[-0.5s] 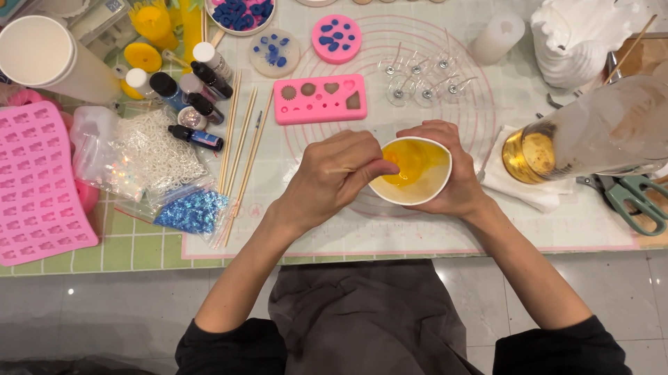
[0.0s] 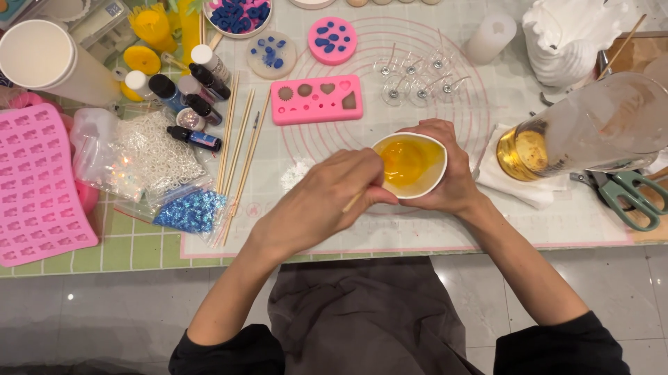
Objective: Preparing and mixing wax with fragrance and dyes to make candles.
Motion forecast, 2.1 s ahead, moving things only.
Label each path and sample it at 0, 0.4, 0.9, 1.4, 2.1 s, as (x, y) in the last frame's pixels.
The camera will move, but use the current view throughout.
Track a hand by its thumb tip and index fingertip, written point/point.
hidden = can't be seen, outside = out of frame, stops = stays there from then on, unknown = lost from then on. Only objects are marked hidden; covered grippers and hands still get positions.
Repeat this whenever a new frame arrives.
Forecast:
wooden stirring stick: (358, 196) (368, 176) (371, 174) (379, 167) (376, 150)
left hand: (392, 198)/(372, 179) (392, 185)/(384, 170) (402, 187)/(389, 177) (408, 176)/(402, 164) (406, 157)/(391, 155)

